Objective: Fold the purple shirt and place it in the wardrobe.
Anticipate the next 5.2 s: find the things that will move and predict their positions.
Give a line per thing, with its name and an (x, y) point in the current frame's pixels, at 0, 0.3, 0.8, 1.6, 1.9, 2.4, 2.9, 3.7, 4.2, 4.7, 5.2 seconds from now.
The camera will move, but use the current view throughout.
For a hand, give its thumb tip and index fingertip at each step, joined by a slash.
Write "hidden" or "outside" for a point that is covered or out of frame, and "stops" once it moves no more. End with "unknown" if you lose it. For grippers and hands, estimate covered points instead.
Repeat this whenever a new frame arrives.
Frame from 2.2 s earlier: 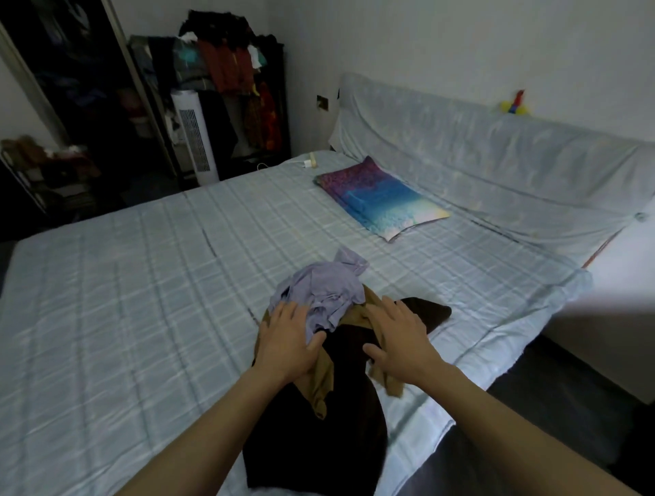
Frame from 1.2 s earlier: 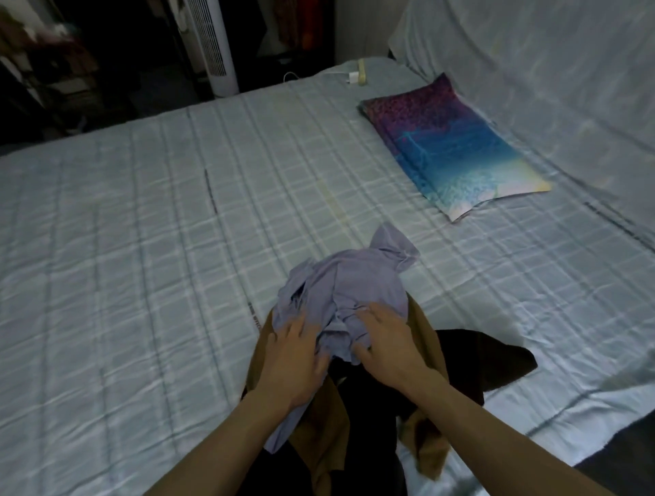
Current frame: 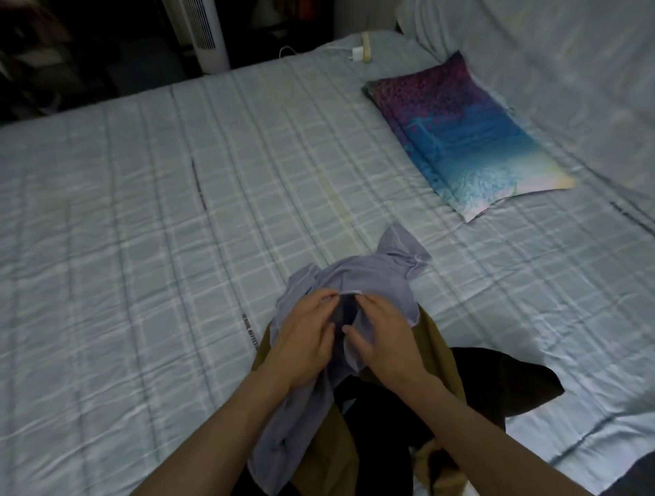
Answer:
purple shirt: (338, 322) (317, 367) (301, 405) (289, 460) outside outside outside outside (36, 357) outside (107, 356)
left hand: (333, 320)/(340, 296) (325, 327)/(327, 301) (203, 430)/(208, 425) unknown
right hand: (342, 323)/(353, 298) (353, 311)/(359, 305) (347, 451)/(335, 470) unknown

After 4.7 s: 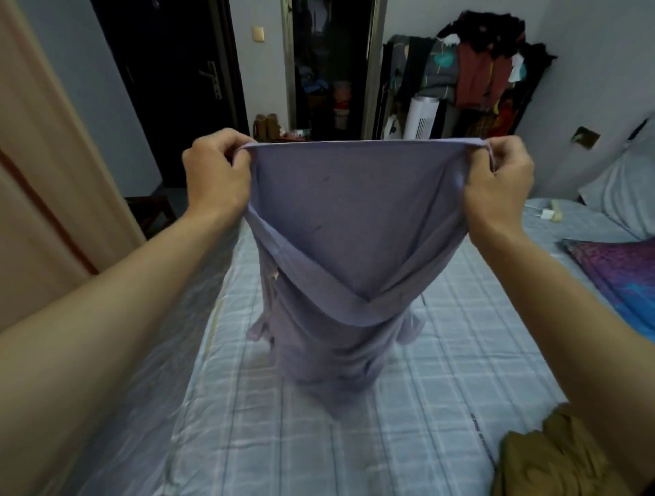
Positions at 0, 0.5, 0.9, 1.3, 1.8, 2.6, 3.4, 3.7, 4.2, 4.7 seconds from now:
purple shirt: (346, 276) (355, 401) (338, 466) (338, 466) (338, 466) (341, 453) (341, 408) (347, 397) outside outside
left hand: (244, 147)/(258, 145) (253, 440)/(265, 437) outside (275, 450)/(279, 450) (308, 371)/(310, 374) (317, 357)/(318, 357) (321, 313)/(315, 318) (316, 282)/(306, 291) (271, 296)/(270, 303) outside
right hand: (482, 147)/(477, 153) (492, 433)/(489, 443) outside (401, 426)/(401, 415) (364, 378)/(359, 371) (346, 369)/(353, 364) (390, 340)/(385, 334) (413, 310)/(416, 304) (536, 313)/(566, 262) outside/(640, 486)

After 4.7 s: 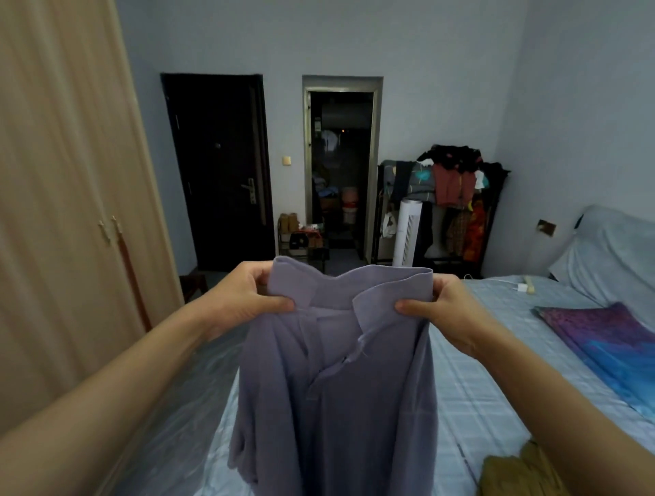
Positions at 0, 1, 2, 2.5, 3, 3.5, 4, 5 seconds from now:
purple shirt: (343, 389) (334, 388) (348, 412) (325, 428) (351, 451) (336, 437) (333, 403) (307, 402)
left hand: (297, 306)/(304, 280) (337, 273)/(333, 278) (334, 299)/(337, 296) (325, 309)/(325, 306) (336, 333)/(323, 329) (330, 298)/(319, 294) (312, 282)/(300, 277) (297, 279)/(290, 275)
right hand: (395, 307)/(392, 288) (336, 259)/(336, 265) (365, 309)/(364, 295) (359, 339)/(358, 338) (344, 371)/(349, 349) (385, 389)/(382, 393) (364, 417)/(363, 418) (327, 479)/(339, 484)

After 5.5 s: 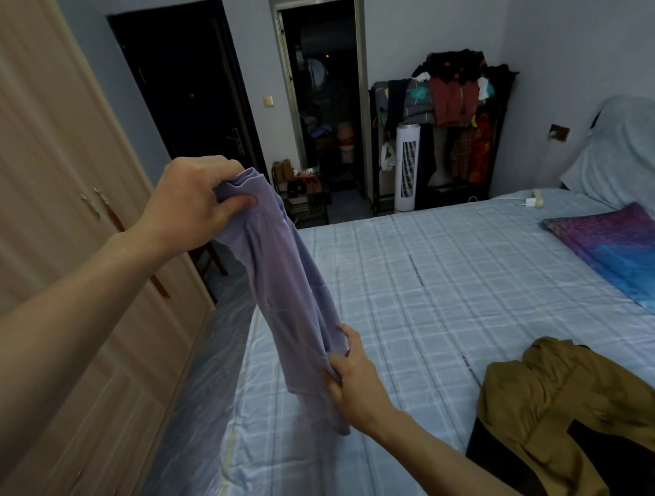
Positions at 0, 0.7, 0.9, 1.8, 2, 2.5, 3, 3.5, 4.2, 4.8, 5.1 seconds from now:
purple shirt: (297, 307) (335, 329) (351, 325) (346, 330) (343, 335) (351, 351) (356, 324) (350, 230) (340, 444) outside outside
left hand: (252, 194)/(235, 196) (243, 204)/(231, 201) (248, 199)/(236, 196) (225, 203)/(216, 199) (222, 208)/(212, 205) (236, 228)/(228, 227) (283, 216)/(276, 212) (267, 185)/(261, 188) outside/(234, 492) outside outside
right hand: (324, 368)/(313, 363) (393, 315)/(397, 317) (413, 300)/(413, 302) (417, 321)/(409, 319) (421, 314)/(415, 311) (405, 306)/(399, 303) (390, 261)/(386, 255) (401, 204)/(394, 200) (391, 494)/(379, 487) outside outside

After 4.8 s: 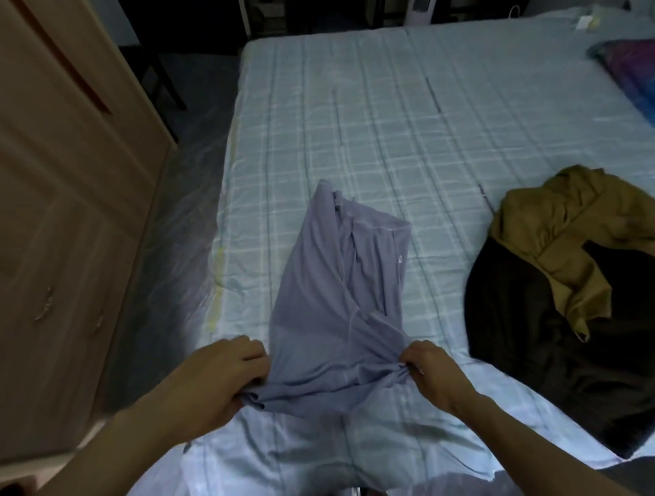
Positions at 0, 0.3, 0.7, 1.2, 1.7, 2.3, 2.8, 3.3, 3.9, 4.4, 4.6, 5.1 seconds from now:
purple shirt: (340, 312) (339, 326) (339, 335) (339, 335) (347, 315) (357, 312) (353, 303) (346, 296) (356, 292) (376, 282) (370, 303) (364, 314)
left hand: (247, 401)/(253, 393) (259, 447)/(271, 436) (298, 376)/(302, 360) (327, 259)/(325, 257) (329, 235)/(328, 238) (339, 230)/(336, 228) (328, 218)/(327, 218) (303, 212)/(304, 206) (321, 218)/(326, 214) (348, 238)/(348, 237) (357, 259)/(351, 253) (350, 257)/(343, 255)
right hand: (415, 371)/(402, 369) (390, 394)/(395, 391) (387, 317)/(382, 317) (356, 236)/(350, 229) (372, 227)/(378, 224) (387, 230)/(393, 222) (373, 217)/(377, 220) (343, 210)/(343, 212) (331, 198)/(334, 198) (418, 181)/(423, 177) (401, 223)/(424, 217) (395, 274)/(408, 276)

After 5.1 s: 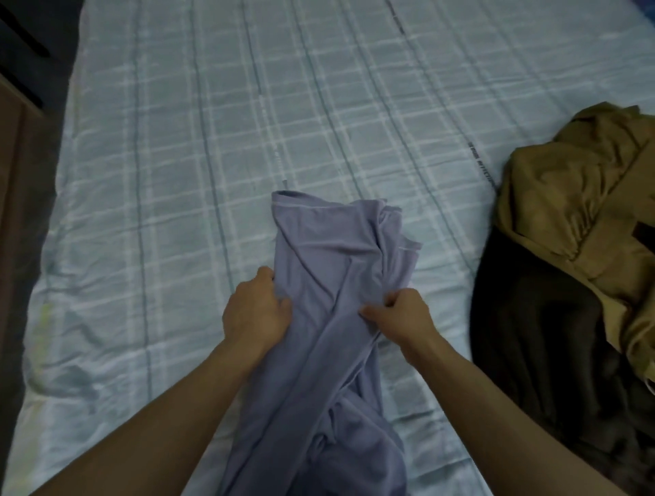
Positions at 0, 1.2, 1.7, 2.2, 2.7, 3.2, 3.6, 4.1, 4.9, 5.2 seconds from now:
purple shirt: (322, 353) (325, 326) (327, 288) (315, 268) (315, 273) (310, 315) (291, 353) (292, 381) (296, 377) (265, 399)
left hand: (285, 293)/(273, 290) (262, 232)/(264, 216) (282, 165)/(283, 164) (280, 168)/(252, 154) (262, 155)/(265, 156) (262, 312)/(258, 299) outside/(240, 472) outside outside outside
right hand: (362, 310)/(383, 314) (380, 234)/(409, 218) (389, 198)/(383, 198) (349, 179)/(388, 171) (367, 159)/(372, 159) (352, 288)/(379, 261) (326, 436)/(365, 401) (412, 419)/(405, 408) (360, 409)/(394, 387) (241, 450)/(260, 369)

